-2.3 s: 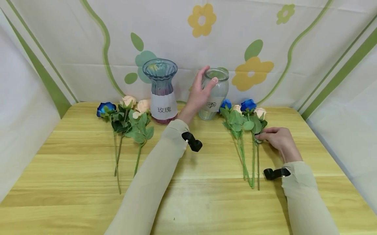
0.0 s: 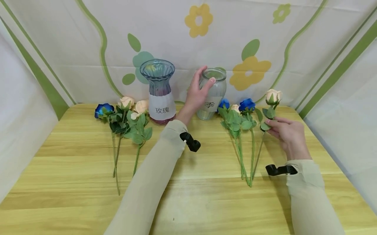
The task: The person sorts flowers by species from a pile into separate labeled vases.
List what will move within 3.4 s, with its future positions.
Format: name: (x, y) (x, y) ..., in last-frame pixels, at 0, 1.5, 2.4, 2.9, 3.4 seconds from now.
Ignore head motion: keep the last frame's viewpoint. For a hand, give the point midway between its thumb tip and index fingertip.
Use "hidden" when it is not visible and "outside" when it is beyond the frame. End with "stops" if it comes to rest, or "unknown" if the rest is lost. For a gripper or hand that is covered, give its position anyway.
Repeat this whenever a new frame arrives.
peach rose with dark leaves: (267, 120) (266, 93) (271, 81) (281, 76) (293, 69)
right hand: (268, 117) (264, 93) (264, 84) (274, 76) (287, 66)

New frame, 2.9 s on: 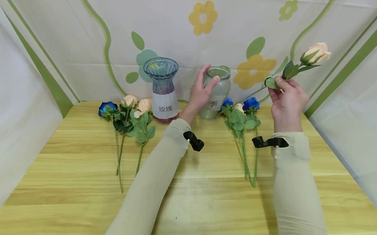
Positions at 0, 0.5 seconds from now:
peach rose with dark leaves: (287, 74) (299, 67)
right hand: (280, 74) (293, 64)

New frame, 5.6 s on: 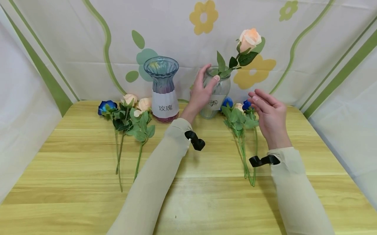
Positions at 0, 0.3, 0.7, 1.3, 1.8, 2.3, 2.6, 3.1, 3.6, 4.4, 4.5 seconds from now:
peach rose with light green stem: (240, 127) (240, 127) (240, 127) (240, 127) (240, 127) (240, 127) (241, 127) (241, 127) (242, 123) (251, 112) (252, 111)
right hand: (256, 91) (258, 98) (256, 108) (251, 122) (248, 125) (245, 130) (244, 132) (243, 131) (246, 127) (254, 115) (254, 113)

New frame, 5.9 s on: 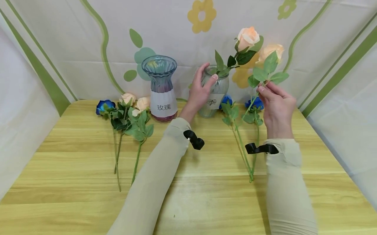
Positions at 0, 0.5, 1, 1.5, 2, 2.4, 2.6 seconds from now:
peach rose with light green stem: (263, 80) (264, 74) (266, 69) (269, 66) (282, 64) (293, 60) (298, 54)
right hand: (264, 82) (263, 75) (262, 71) (264, 68) (278, 65) (285, 62) (288, 55)

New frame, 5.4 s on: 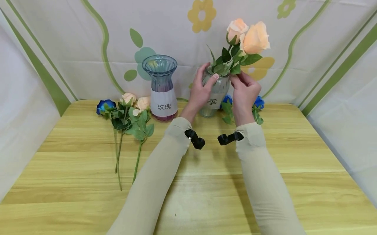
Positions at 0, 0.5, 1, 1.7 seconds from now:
right hand: (233, 68) (238, 79) (241, 84) (232, 74)

